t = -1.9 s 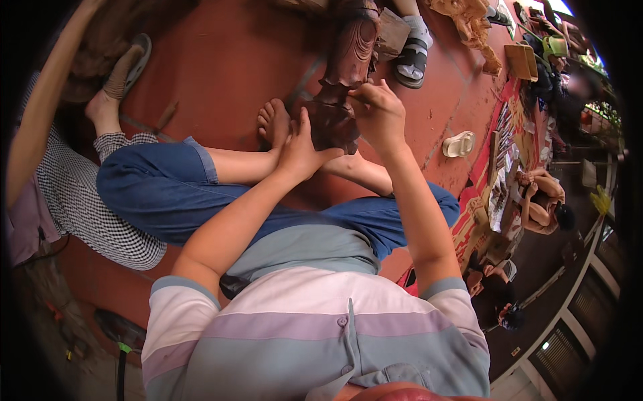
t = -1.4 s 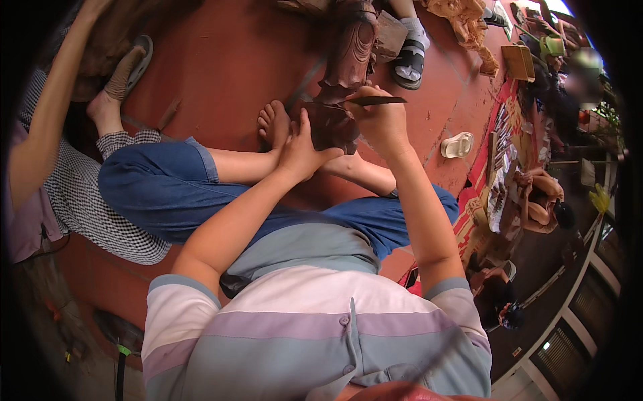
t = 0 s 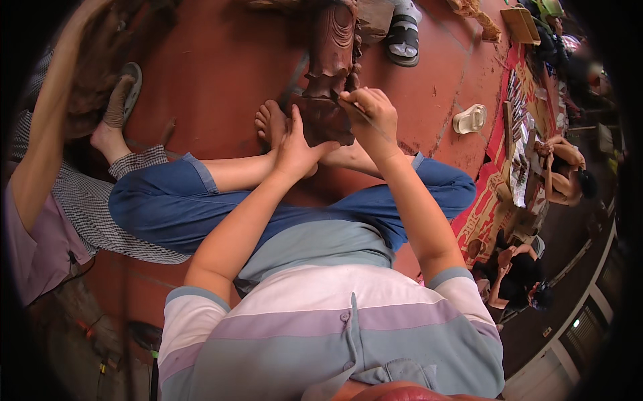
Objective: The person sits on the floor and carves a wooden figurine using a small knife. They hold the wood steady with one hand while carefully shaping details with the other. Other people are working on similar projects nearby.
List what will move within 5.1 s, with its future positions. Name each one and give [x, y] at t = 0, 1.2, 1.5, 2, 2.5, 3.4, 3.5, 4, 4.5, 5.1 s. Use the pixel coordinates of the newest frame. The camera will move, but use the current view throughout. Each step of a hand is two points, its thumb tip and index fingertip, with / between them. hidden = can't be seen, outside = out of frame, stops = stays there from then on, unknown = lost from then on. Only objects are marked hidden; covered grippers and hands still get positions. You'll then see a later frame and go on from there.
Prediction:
dark reddish wooden figurine: [331, 58] [329, 57] [329, 57] [329, 56] [330, 54] [316, 46] [312, 50] [318, 53] [321, 46] [320, 41]
flat steel carving knife: [366, 117] [360, 112] [359, 121] [365, 102] [352, 112] [339, 82] [399, 76] [510, 154] [335, 91] [327, 86]
left hand: [334, 146]/[288, 107] [336, 147]/[289, 106] [336, 147]/[289, 106] [337, 147]/[290, 106] [330, 148]/[288, 107] [316, 136]/[278, 102] [313, 136]/[278, 102] [314, 137]/[280, 100] [322, 143]/[285, 103] [320, 140]/[283, 102]
right hand: [340, 104]/[345, 98] [343, 101]/[346, 97] [341, 106]/[342, 101] [341, 100]/[342, 93] [338, 110]/[337, 102] [319, 101]/[320, 92] [367, 77]/[371, 74] [510, 140]/[506, 138] [318, 88]/[331, 87] [317, 87]/[327, 87]

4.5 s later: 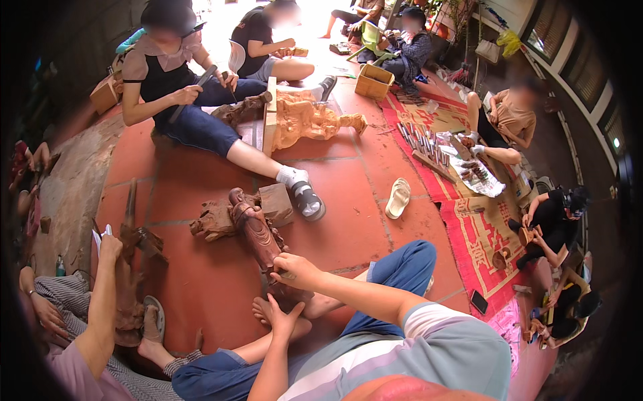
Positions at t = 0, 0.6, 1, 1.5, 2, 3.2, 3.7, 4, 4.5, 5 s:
flat steel carving knife: [282, 271] [277, 270] [280, 291] [280, 282] [277, 279] [276, 283] [334, 254] [339, 273] [316, 279] [312, 267]
left hand: [304, 305]/[267, 293] [304, 304]/[267, 293] [303, 306]/[264, 295] [307, 304]/[268, 294] [307, 303]/[268, 291] [286, 292]/[262, 277] [261, 267]/[268, 265] [274, 266]/[275, 265] [277, 266]/[273, 262] [280, 254]/[266, 255]
right hand: [272, 275]/[279, 270] [271, 275]/[278, 271] [282, 287]/[276, 283] [282, 277]/[276, 274] [278, 276]/[273, 274] [272, 283]/[275, 281] [321, 248]/[320, 251] [332, 264]/[327, 269] [309, 274]/[304, 284] [307, 259]/[300, 269]

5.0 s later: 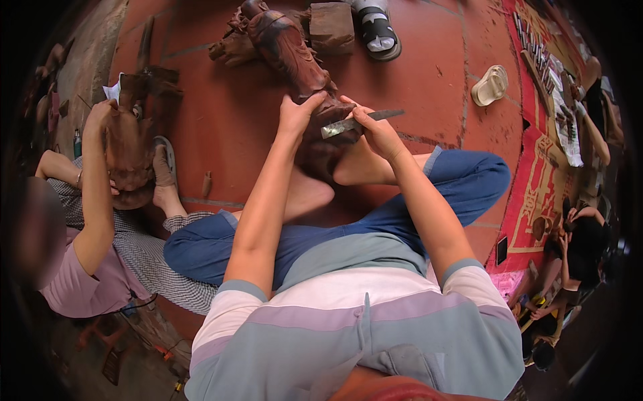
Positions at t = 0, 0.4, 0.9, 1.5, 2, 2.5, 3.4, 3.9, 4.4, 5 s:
flat steel carving knife: [362, 121] [364, 118] [365, 87] [349, 82] [350, 106] [344, 92] [348, 78] [353, 89] [349, 80] [352, 66]
left hand: [323, 92]/[305, 88] [330, 92]/[297, 90] [294, 121]/[294, 118] [301, 123]/[301, 120] [297, 123]/[300, 118] [301, 125]/[301, 121] [298, 126]/[299, 121] [295, 126]/[296, 120] [295, 129]/[291, 126] [297, 125]/[295, 121]
right hand: [357, 110]/[345, 119] [358, 109]/[351, 119] [344, 77]/[340, 74] [326, 76]/[331, 75] [324, 94]/[332, 93] [322, 80]/[328, 81] [328, 71]/[332, 73] [328, 84]/[333, 84] [327, 71]/[333, 72] [326, 62]/[330, 62]

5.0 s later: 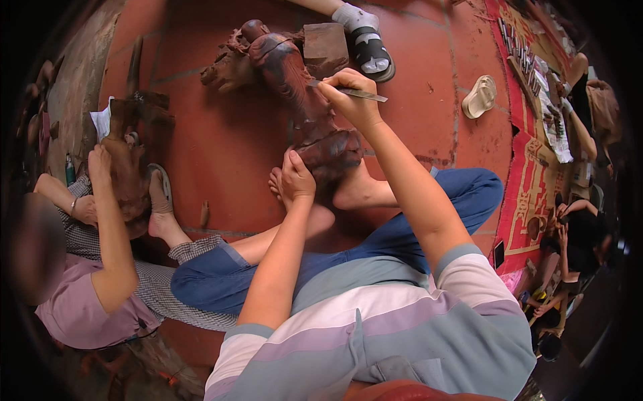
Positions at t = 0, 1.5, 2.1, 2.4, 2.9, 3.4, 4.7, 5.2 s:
flat steel carving knife: [349, 91] [368, 103] [362, 113] [361, 113] [353, 104] [355, 101] [350, 119] [349, 114]
right hand: [323, 89]/[327, 88] [337, 101]/[341, 103] [337, 104]/[339, 107] [335, 101]/[338, 104] [330, 97]/[332, 100] [327, 102]/[333, 103] [324, 114]/[330, 113] [323, 110]/[330, 110]

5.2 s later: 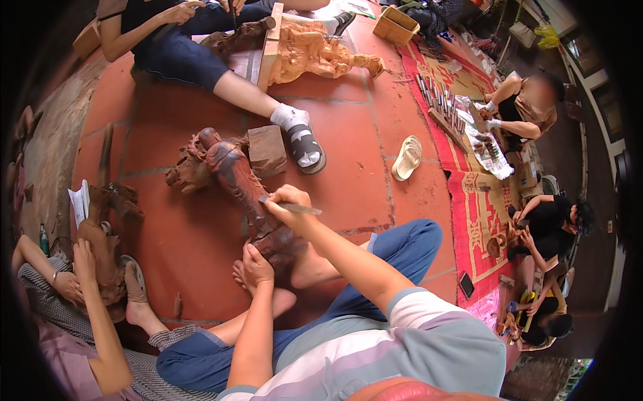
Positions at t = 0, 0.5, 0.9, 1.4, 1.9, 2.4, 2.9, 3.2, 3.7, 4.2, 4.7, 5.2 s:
flat steel carving knife: [290, 207] [296, 202] [292, 194] [297, 211] [292, 198] [300, 207] [295, 196] [297, 201] [293, 206] [296, 208] [300, 210] [296, 203]

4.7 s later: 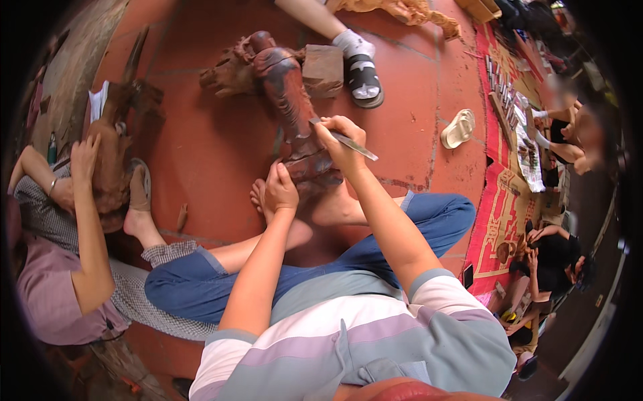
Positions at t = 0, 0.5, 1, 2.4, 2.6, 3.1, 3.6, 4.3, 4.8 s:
flat steel carving knife: [346, 140] [343, 131] [342, 152] [342, 140] [348, 126] [351, 139] [344, 135] [331, 162] [332, 153]
right hand: [320, 126]/[323, 126] [314, 126]/[319, 127] [314, 136]/[320, 135] [315, 127]/[321, 129] [315, 123]/[321, 125] [321, 125]/[324, 127] [317, 125]/[321, 126] [307, 139]/[312, 137] [305, 136]/[311, 135]

